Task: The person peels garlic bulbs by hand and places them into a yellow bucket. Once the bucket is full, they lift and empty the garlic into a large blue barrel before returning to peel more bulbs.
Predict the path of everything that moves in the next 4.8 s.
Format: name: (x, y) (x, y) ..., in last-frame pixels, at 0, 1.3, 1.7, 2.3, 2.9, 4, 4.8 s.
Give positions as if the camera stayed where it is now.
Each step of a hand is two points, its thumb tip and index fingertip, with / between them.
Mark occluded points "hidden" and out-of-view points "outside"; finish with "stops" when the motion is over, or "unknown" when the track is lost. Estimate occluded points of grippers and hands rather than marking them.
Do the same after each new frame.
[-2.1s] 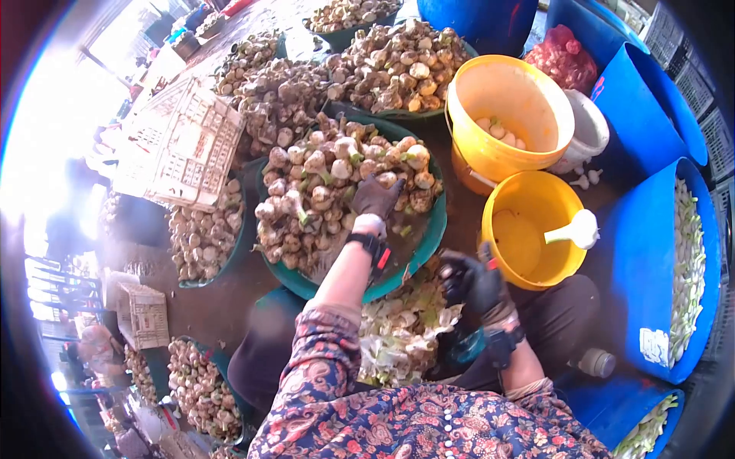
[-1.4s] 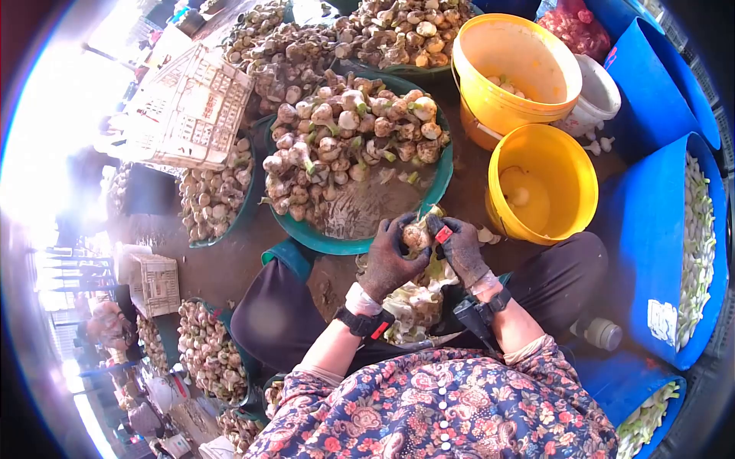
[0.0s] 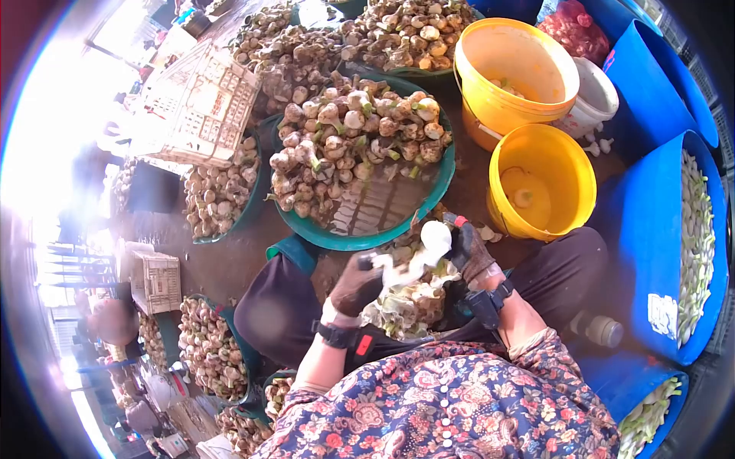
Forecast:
garlic bulb: (435, 238) (415, 234) (418, 227) (436, 217) (517, 165) hidden hidden
garlic bulb: hidden hidden hidden hidden (285, 154) (422, 231) (400, 241)
left hand: (383, 262)/(386, 264) (390, 232)/(389, 230) (412, 228)/(407, 221) (403, 230)/(407, 235) (300, 155)/(285, 152) (423, 243)/(401, 212) (390, 235)/(397, 235)
right hand: (451, 215)/(436, 218) (437, 220)/(433, 227) (439, 218)/(427, 227) (457, 210)/(435, 206) (427, 210)/(411, 229) (435, 216)/(415, 228) (416, 257)/(402, 242)

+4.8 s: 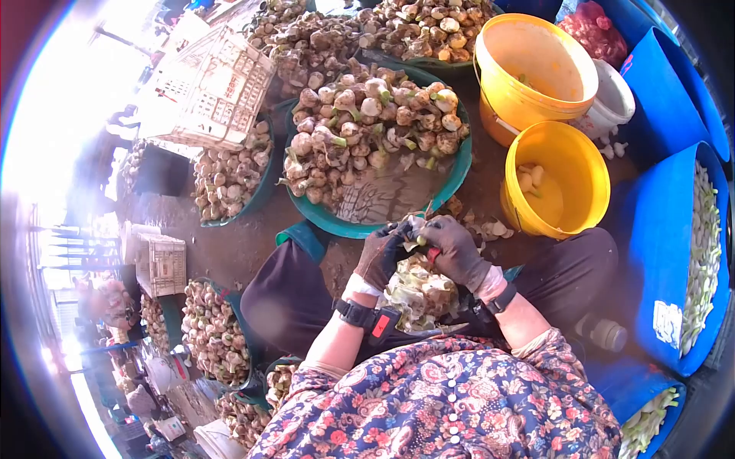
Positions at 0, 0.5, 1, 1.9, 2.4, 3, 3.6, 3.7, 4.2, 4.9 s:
garlic bulb: (416, 231) (445, 218) (434, 225) hidden hidden hidden hidden hidden hidden hidden
garlic bulb: hidden hidden hidden (369, 172) (416, 223) (418, 238) (452, 208) (450, 208) stops
left hand: (406, 224)/(413, 225) (411, 289)/(405, 275) (397, 223)/(405, 215) (381, 179)/(370, 167) (426, 237)/(418, 216) (403, 225)/(413, 229) (371, 280)/(376, 270) (387, 299)/(397, 282) (410, 217)/(407, 211) (432, 218)/(425, 204)
right hand: (431, 247)/(417, 232) (471, 199)/(466, 217) (459, 209)/(450, 219) (417, 199)/(423, 200) (437, 215)/(431, 229) (429, 237)/(420, 222) (467, 193)/(461, 208) (465, 192)/(458, 207) (461, 197)/(450, 208) (462, 206)/(448, 208)

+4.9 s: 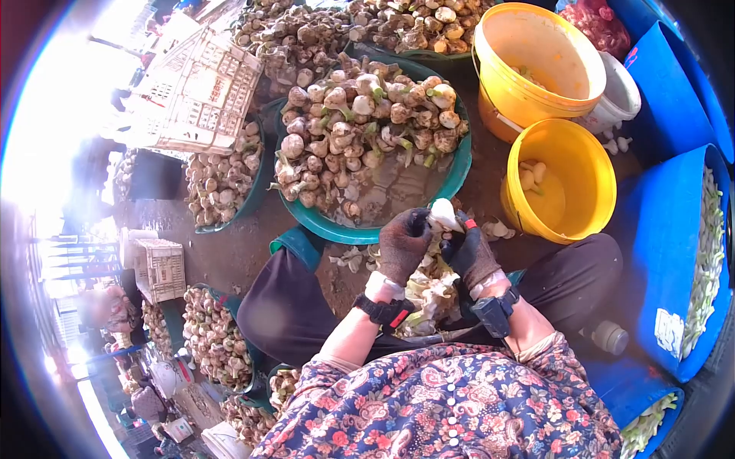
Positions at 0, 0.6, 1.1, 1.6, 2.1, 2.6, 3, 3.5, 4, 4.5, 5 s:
garlic bulb: (443, 215) (569, 127) hidden hidden hidden hidden hidden hidden hidden hidden hidden
garlic bulb: hidden hidden (422, 232) (437, 230) (426, 243) (432, 225) (454, 213) (561, 139) hidden hidden hidden
garlic bulb: hidden hidden hidden hidden hidden hidden hidden hidden (414, 231) (417, 246) (427, 244)
left hand: (430, 227)/(423, 212) (364, 214)/(359, 196) (426, 247)/(419, 215) (433, 244)/(415, 209) (414, 249)/(415, 241) (390, 249)/(393, 241) (385, 298)/(398, 279) (305, 187)/(291, 182) (425, 247)/(421, 226) (433, 264)/(420, 233) (432, 255)/(401, 212)
right hand: (462, 212)/(447, 214) (461, 226)/(452, 228) (434, 218)/(439, 231) (452, 210)/(432, 219) (429, 247)/(421, 224) (453, 211)/(445, 215) (471, 201)/(458, 204) (474, 186)/(445, 198) (418, 239)/(412, 229) (427, 238)/(432, 238) (443, 221)/(423, 241)

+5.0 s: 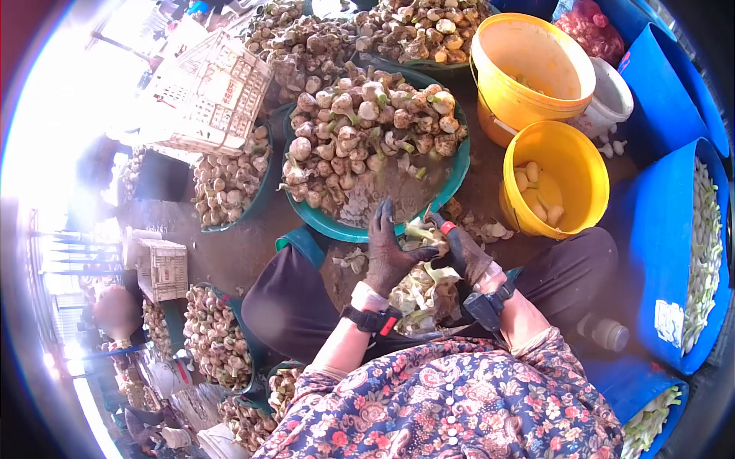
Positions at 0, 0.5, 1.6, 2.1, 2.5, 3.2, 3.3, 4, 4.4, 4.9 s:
garlic bulb: (427, 235) (411, 238) (438, 225) (573, 150) hidden hidden hidden hidden hidden hidden
garlic bulb: hidden hidden hidden hidden (324, 189) (420, 230) (427, 228) (410, 235) (429, 229) (481, 193)
left hand: (432, 246)/(402, 204) (394, 226)/(407, 230) (420, 232)/(420, 225) (301, 179)/(270, 184) (337, 185)/(327, 187) (431, 252)/(419, 223) (440, 248)/(422, 219) (385, 226)/(396, 223) (393, 246)/(401, 247) (387, 243)/(373, 239)
right hand: (442, 213)/(423, 234) (424, 237)/(414, 225) (434, 238)/(427, 219) (491, 178)/(452, 188) (432, 206)/(420, 220) (442, 213)/(432, 227) (446, 206)/(426, 225) (422, 240)/(411, 221) (447, 210)/(440, 217) (498, 185)/(468, 180)

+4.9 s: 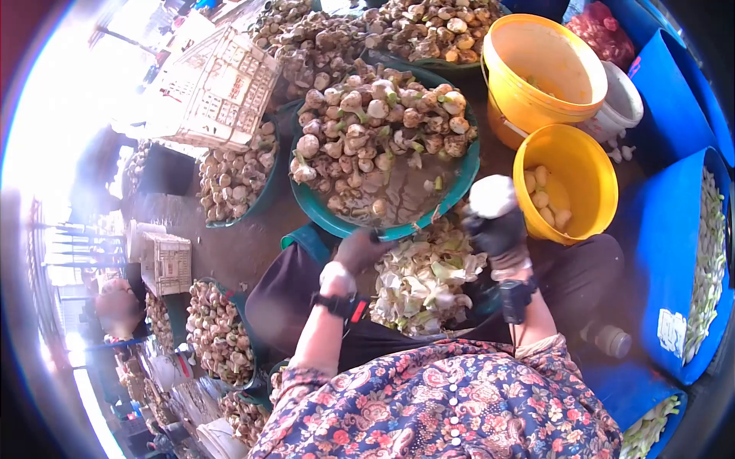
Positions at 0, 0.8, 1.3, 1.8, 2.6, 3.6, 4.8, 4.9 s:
garlic bulb: hidden (431, 236) (440, 230) (428, 235) (451, 227) hidden hidden hidden
left hand: (394, 244)/(381, 239) (440, 251)/(437, 223) (445, 244)/(416, 201) (418, 250)/(417, 230) (399, 290)/(393, 282) (444, 240)/(436, 226) (427, 253)/(429, 238) (422, 251)/(423, 233)
right hand: (508, 189)/(478, 183) (439, 219)/(443, 232) (455, 211)/(437, 228) (434, 239)/(426, 219) (467, 204)/(456, 211) (434, 223)/(443, 221) (437, 246)/(428, 228) (433, 251)/(425, 226)

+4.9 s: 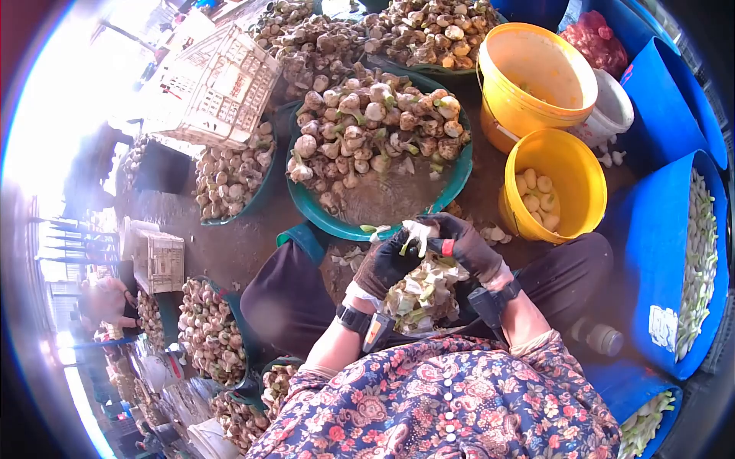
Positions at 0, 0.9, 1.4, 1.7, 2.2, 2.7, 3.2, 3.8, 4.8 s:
garlic bulb: (417, 233) (431, 217) (424, 235) (435, 199) hidden hidden hidden hidden hidden
left hand: (416, 247)/(417, 230) (426, 239)/(412, 217) (384, 211)/(378, 210) (373, 225)/(363, 210) (345, 215)/(339, 208) (429, 249)/(426, 232) (439, 246)/(422, 213) (409, 231)/(415, 228) (408, 236)/(418, 235)
right hand: (428, 245)/(421, 222) (439, 229)/(432, 217) (440, 241)/(422, 241) (457, 200)/(443, 198) (449, 208)/(431, 220) (428, 227)/(436, 229) (449, 212)/(433, 235) (433, 239)/(425, 227) (434, 231)/(424, 228)

